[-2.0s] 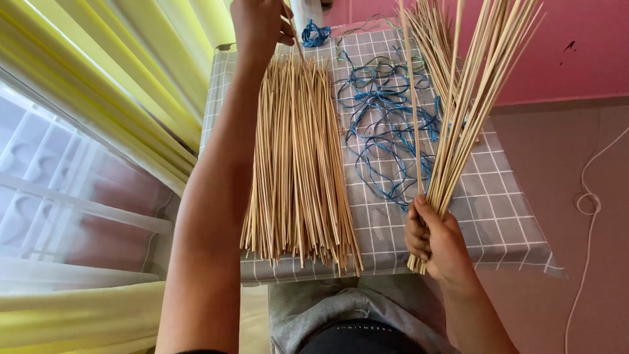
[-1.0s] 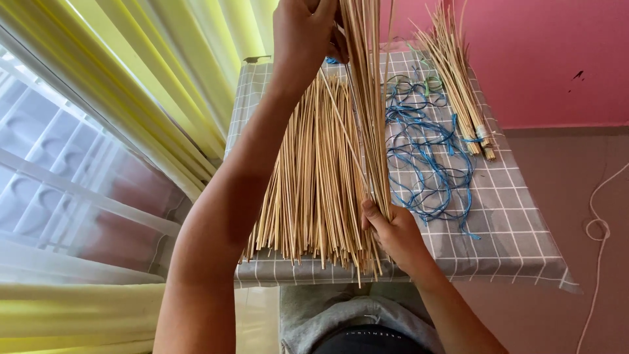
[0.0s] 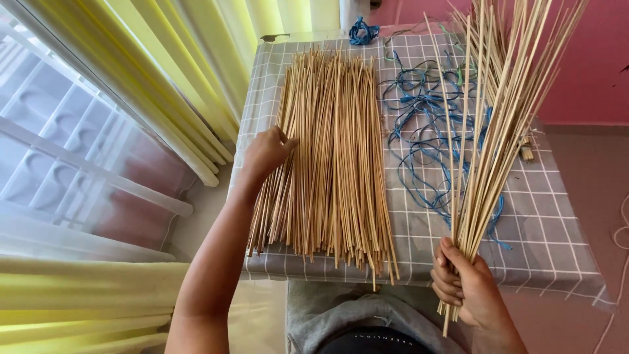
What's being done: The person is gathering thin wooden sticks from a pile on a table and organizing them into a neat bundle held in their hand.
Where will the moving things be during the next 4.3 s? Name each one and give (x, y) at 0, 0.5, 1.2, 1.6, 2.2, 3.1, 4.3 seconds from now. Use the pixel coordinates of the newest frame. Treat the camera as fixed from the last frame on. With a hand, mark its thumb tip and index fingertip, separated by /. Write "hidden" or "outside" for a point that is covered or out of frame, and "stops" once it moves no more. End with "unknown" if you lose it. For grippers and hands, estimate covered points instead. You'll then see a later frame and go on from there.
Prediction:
bundle of thin wooden sticks: (491, 157) (488, 159) (425, 136) (482, 143) (499, 152) (415, 127) (490, 163)
thin wooden stick: hidden (287, 153) (378, 164) (434, 145) (445, 162) hidden hidden
left hand: (297, 138)/(285, 145) (286, 138)/(286, 142) (376, 149)/(374, 156) (338, 95)/(342, 98) (338, 96)/(337, 97) (365, 31)/(361, 47) (316, 109)/(309, 114)
right hand: (445, 241)/(439, 265) (441, 248)/(439, 272) (391, 225)/(376, 236) (428, 229)/(420, 248) (448, 235)/(438, 254) (376, 236)/(364, 244) (448, 255)/(441, 277)

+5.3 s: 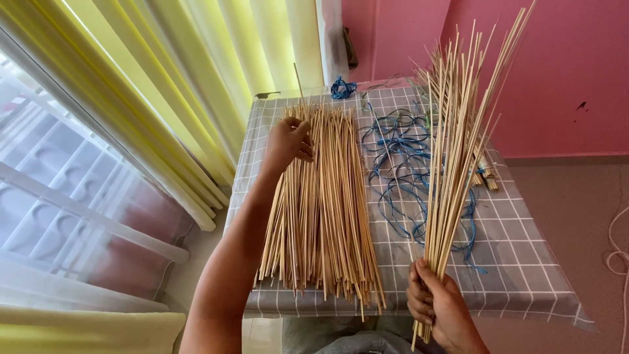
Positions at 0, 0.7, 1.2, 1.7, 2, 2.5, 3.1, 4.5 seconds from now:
bundle of thin wooden sticks: (452, 182) (400, 180) (465, 183) (482, 164) (472, 163) (464, 164) (462, 166) (402, 123)
thin wooden stick: (309, 157) (361, 209) (408, 209) (421, 166) (414, 172) (407, 172) (406, 174) hidden
left hand: (309, 125)/(311, 132) (347, 159)/(348, 166) (279, 152)/(286, 136) (274, 113)/(275, 117) (279, 113)/(278, 121) (276, 108)/(275, 113) (284, 118)/(285, 121) (279, 140)/(279, 133)
right hand: (420, 260)/(412, 281) (375, 265)/(373, 283) (424, 259)/(419, 279) (443, 241)/(434, 258) (436, 241)/(429, 257) (432, 243)/(425, 259) (429, 242)/(421, 260) (367, 183)/(364, 197)

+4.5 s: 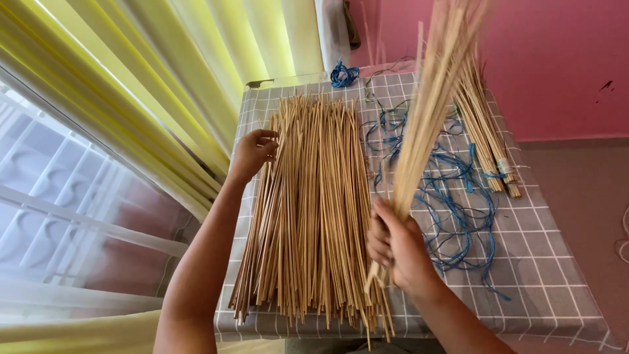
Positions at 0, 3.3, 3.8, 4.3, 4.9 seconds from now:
bundle of thin wooden sticks: (421, 133) (578, 177) (584, 182) (574, 192) (623, 195)
very thin flexible stick: (267, 182) (436, 264) (437, 270) (442, 283) (453, 288)
right hand: (378, 204)/(375, 220) (509, 212)/(488, 222) (512, 215)/(491, 224) (507, 226)/(483, 234) (540, 230)/(514, 238)

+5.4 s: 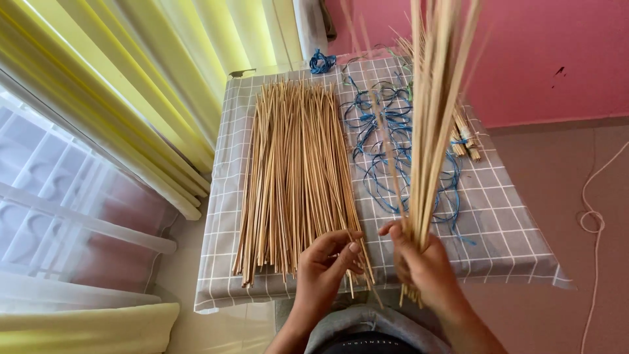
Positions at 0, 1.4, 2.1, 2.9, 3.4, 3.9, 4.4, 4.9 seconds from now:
bundle of thin wooden sticks: (429, 133) (437, 106) (442, 149) (452, 149) (430, 114) (360, 90) (400, 114) (414, 129)
thin wooden stick: hidden hidden hidden hidden (274, 67) (321, 71) (322, 94) hidden
left hand: (358, 249)/(359, 237) (432, 183)/(424, 189) (285, 148)/(284, 152) (288, 109)/(283, 116) (262, 16)/(263, 20) outside/(284, 7) outside/(295, 20) (293, 79)/(289, 94)
right hand: (397, 231)/(384, 238) (384, 219)/(388, 234) (403, 244)/(419, 273) (411, 239)/(427, 264) (392, 191)/(390, 212) (338, 173)/(331, 183) (365, 202)/(335, 223) (371, 233)/(373, 248)

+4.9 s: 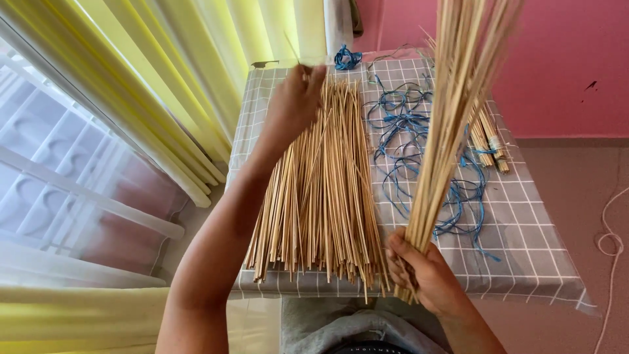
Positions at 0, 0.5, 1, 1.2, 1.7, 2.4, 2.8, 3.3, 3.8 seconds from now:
bundle of thin wooden sticks: (447, 138) (493, 178) (479, 170) (438, 152) (457, 117) (459, 115) (449, 142) (477, 163) (481, 163)
thin wooden stick: hidden (293, 186) (328, 195) (394, 183) (413, 103) hidden hidden hidden hidden
left hand: (325, 76)/(317, 91) (300, 184)/(287, 193) (331, 191)/(330, 197) (393, 209)/(392, 212) (452, 203)/(439, 140) (474, 194)/(452, 218) (423, 207)/(418, 183) (313, 180)/(301, 186) (319, 175)/(306, 177)
right hand: (392, 242)/(393, 258) (430, 268)/(421, 268) (431, 249)/(413, 257) (405, 245)/(392, 254) (399, 227)/(397, 252) (400, 239)/(405, 241) (409, 247)/(419, 273) (431, 259)/(437, 287) (433, 261)/(439, 289)

